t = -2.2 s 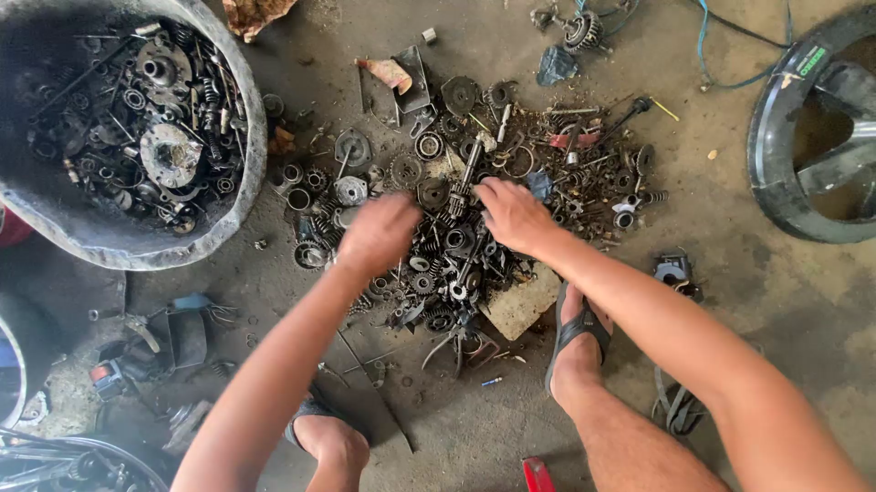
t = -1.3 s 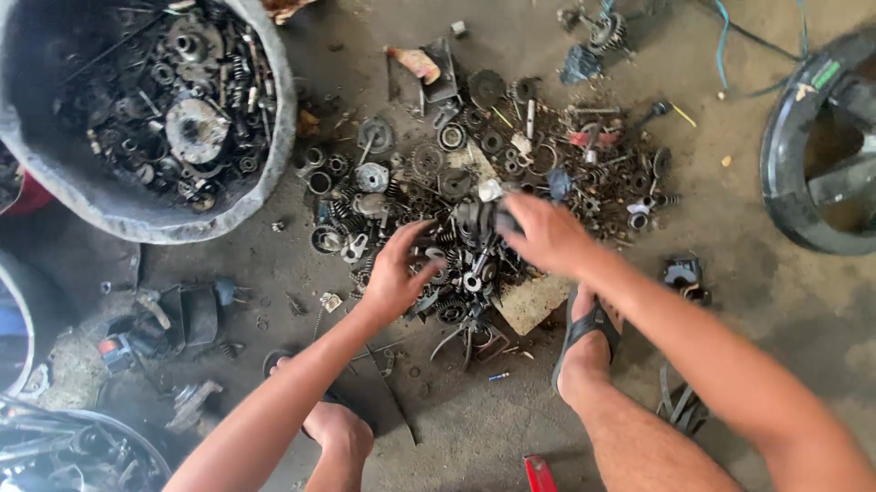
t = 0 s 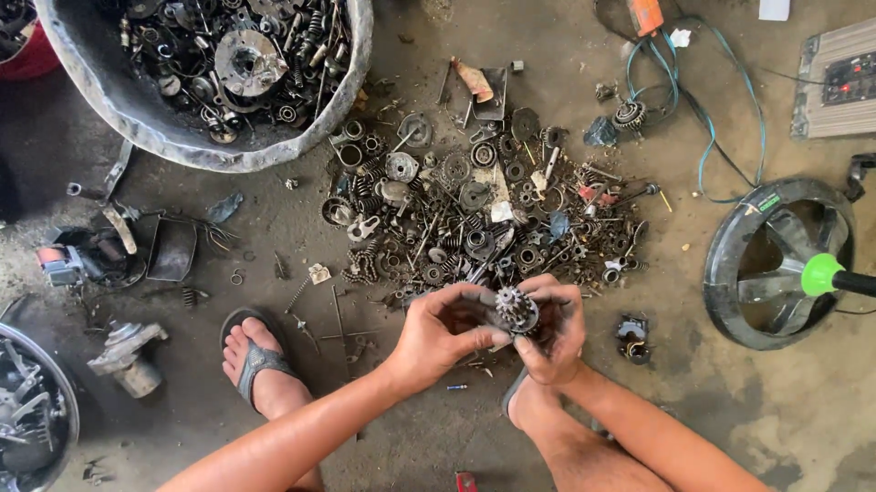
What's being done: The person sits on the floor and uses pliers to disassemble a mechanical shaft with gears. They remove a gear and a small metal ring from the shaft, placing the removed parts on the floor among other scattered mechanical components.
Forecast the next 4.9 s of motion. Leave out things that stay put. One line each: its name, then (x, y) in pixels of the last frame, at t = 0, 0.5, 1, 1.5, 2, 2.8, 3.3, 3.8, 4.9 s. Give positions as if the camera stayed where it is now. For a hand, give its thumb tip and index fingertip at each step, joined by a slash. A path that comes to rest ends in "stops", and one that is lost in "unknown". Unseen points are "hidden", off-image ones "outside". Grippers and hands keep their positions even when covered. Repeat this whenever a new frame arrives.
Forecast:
steel shaft with gears: (516, 310) (520, 316) (522, 315) (519, 312) (513, 309) (500, 317) (498, 318) (498, 319) (522, 307)
left hand: (506, 344)/(494, 306) (489, 332)/(486, 308) (504, 335)/(493, 317) (503, 336)/(487, 315) (496, 338)/(491, 303) (482, 326)/(482, 298) (458, 285)/(477, 287) (460, 289)/(467, 296) (463, 302)/(475, 273)
right hand: (511, 343)/(532, 300) (515, 343)/(536, 302) (518, 342)/(533, 299) (522, 335)/(533, 298) (515, 342)/(528, 298) (512, 326)/(517, 306) (520, 312)/(505, 295) (521, 317)/(506, 293) (541, 292)/(510, 307)

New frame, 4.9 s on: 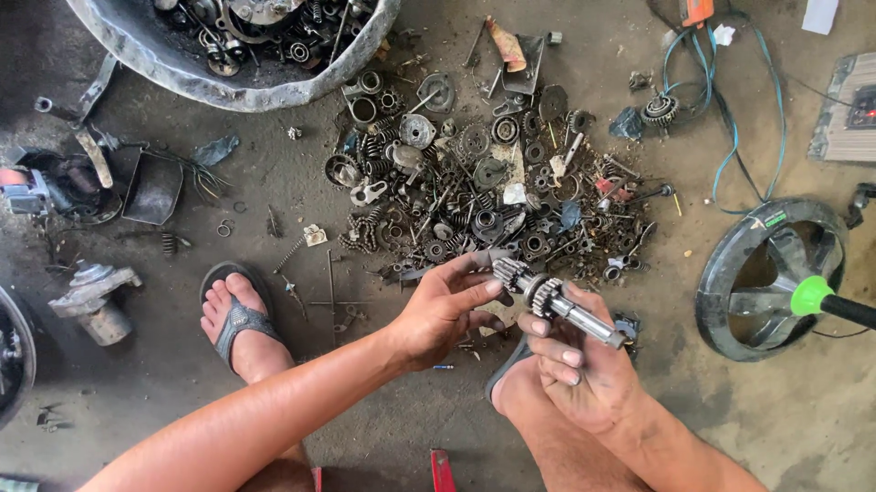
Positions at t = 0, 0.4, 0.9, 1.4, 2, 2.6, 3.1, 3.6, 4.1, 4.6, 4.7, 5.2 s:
steel shaft with gears: (554, 301) (555, 301) (554, 305) (560, 303) (534, 308) (505, 303) (507, 305) (505, 305) (501, 297) stops
left hand: (495, 287)/(507, 259) (494, 285)/(505, 268) (493, 280)/(503, 273) (492, 276)/(497, 272) (491, 281)/(484, 267) (473, 268)/(474, 251) (474, 268)/(481, 244) (466, 277)/(483, 240) (486, 319)/(490, 234) stops
right hand: (572, 288)/(539, 299) (574, 287)/(541, 301) (568, 289)/(535, 303) (570, 286)/(529, 300) (547, 282)/(515, 306) (519, 290)/(502, 302) (513, 302)/(503, 296) (519, 318)/(501, 285) (514, 321)/(506, 282) (510, 329)/(517, 287) (510, 331)/(517, 289) (520, 325)/(518, 296)

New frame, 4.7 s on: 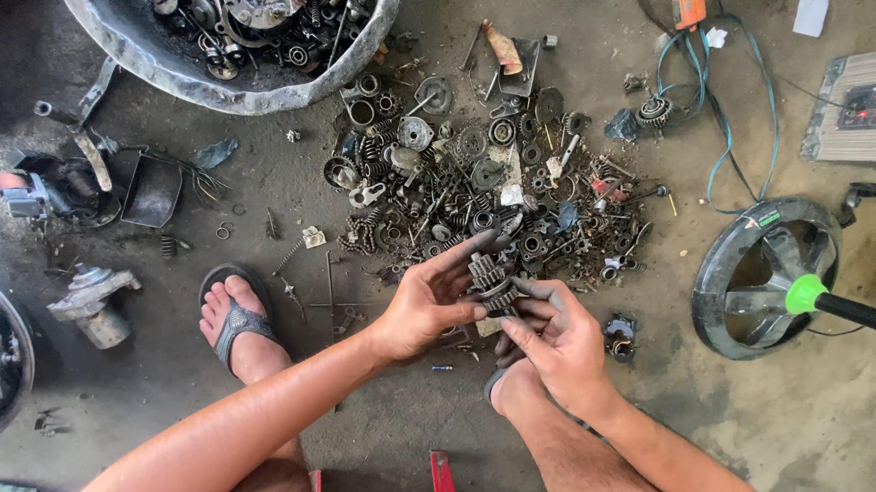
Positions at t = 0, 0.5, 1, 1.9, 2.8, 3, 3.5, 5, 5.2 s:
steel shaft with gears: (498, 292) (502, 293) (510, 302) (517, 307) (511, 307) (508, 308) (514, 309) (527, 293) (528, 293)
left hand: (478, 320)/(492, 235) (484, 316)/(493, 235) (485, 317)/(493, 238) (487, 317)/(492, 237) (485, 325)/(494, 261) (484, 328)/(495, 268) (483, 326)/(486, 270) (491, 323)/(475, 288) (491, 324)/(469, 288)
right hand: (509, 331)/(516, 289) (520, 325)/(518, 297) (530, 318)/(521, 293) (538, 306)/(517, 309) (533, 308)/(514, 304) (528, 312)/(524, 305) (550, 321)/(532, 305) (571, 279)/(551, 283) (571, 279)/(553, 281)

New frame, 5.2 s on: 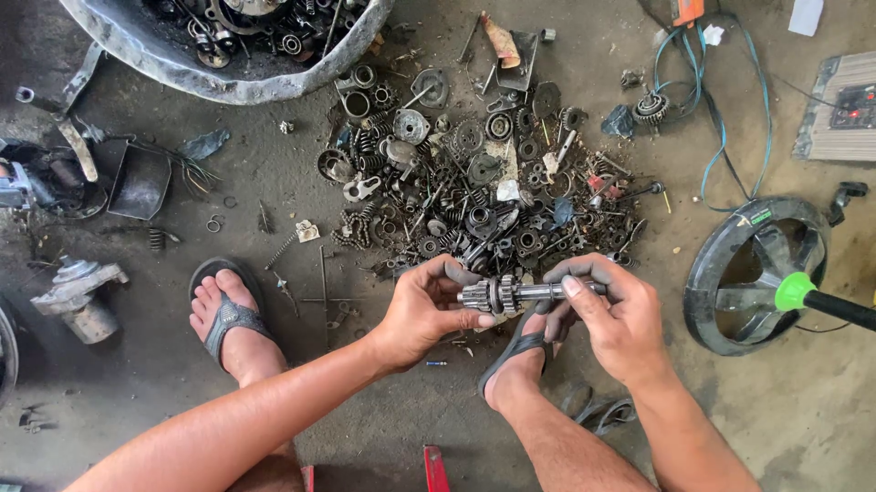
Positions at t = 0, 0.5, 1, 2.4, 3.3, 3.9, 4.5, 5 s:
steel shaft with gears: (527, 292) (528, 291) (523, 290) (520, 289) (522, 289) (520, 293) (502, 309) (501, 318)
left hand: (489, 323)/(467, 287) (489, 323)/(468, 288) (492, 321)/(466, 282) (485, 309)/(467, 298) (468, 278)/(475, 302) (461, 271)/(481, 308) (466, 260)/(492, 308) (484, 282)/(456, 339)
right hand: (570, 278)/(552, 280) (572, 276)/(552, 278) (566, 277)/(548, 277) (573, 271)/(548, 278) (574, 280)/(550, 279) (558, 315)/(548, 284) (520, 354)/(529, 308) (514, 338)/(531, 302)

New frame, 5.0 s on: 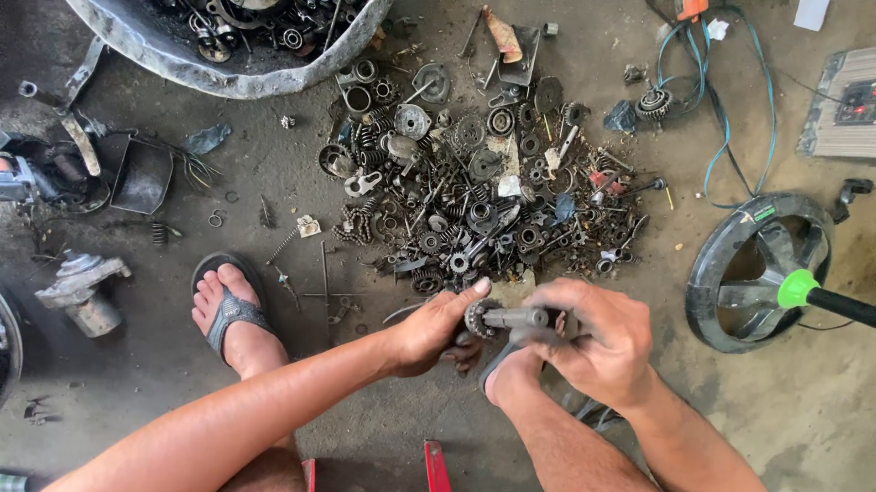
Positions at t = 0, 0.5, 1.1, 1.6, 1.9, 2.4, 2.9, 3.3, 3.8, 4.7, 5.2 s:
steel shaft with gears: (504, 318) (507, 297) (520, 296) (534, 328) (511, 336) (508, 336) (509, 326) (515, 303) (481, 282) (363, 337) (335, 345)
left hand: (486, 282)/(458, 340) (487, 279)/(464, 352) (486, 282)/(520, 307) (491, 300)/(522, 292) (480, 292)/(510, 292) (492, 288)/(509, 288) (487, 278)/(501, 285) (480, 268)/(497, 273) (455, 298)/(458, 259) (351, 359)/(351, 321) (322, 361)/(324, 332)
right hand: (517, 339)/(534, 303) (533, 270)/(540, 267) (548, 280)/(541, 271) (539, 361)/(585, 337) (517, 387)/(556, 353) (518, 328)/(514, 305) (524, 337)/(506, 304) (517, 308)/(519, 283) (476, 295)/(483, 274) (364, 365)/(373, 323) (334, 377)/(345, 334)

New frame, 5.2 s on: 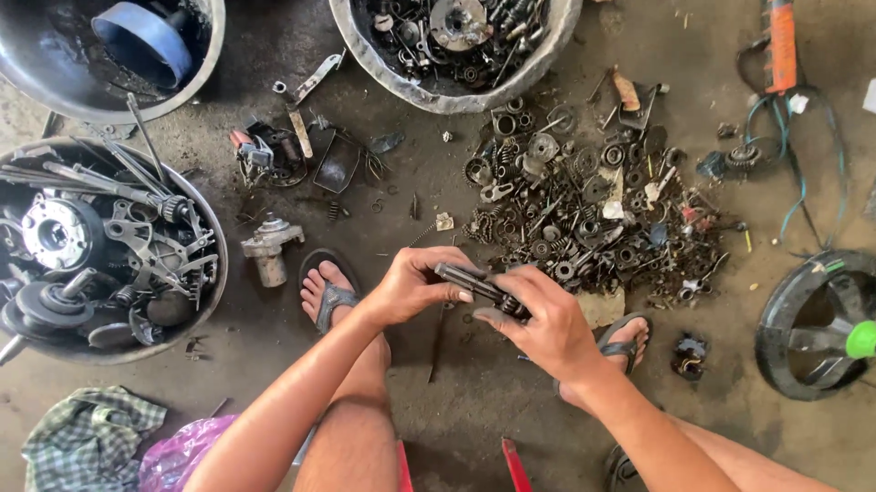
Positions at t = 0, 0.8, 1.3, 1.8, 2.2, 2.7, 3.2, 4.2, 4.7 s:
steel shaft with gears: (483, 290) (421, 225) (386, 252) (377, 247) (388, 245) (420, 215) stops
metal pliers: hidden (558, 308) (532, 317) (507, 333) (425, 285) (431, 267) (431, 255) (425, 259) (427, 262)
left hand: (471, 300)/(473, 279) (419, 236)/(416, 223) (386, 257)/(380, 254) (366, 252)/(358, 249) (390, 250)/(380, 240) (417, 227)/(408, 215) (424, 236)/(410, 217) (427, 242)/(414, 222) (431, 247)/(420, 224)
right hand: (479, 316)/(493, 282) (539, 212)/(555, 187) (522, 329)/(540, 332) (502, 347)/(494, 354) (427, 309)/(427, 317) (432, 294)/(416, 271) (439, 284)/(422, 261) (436, 291)/(416, 275) (430, 286)/(418, 284)

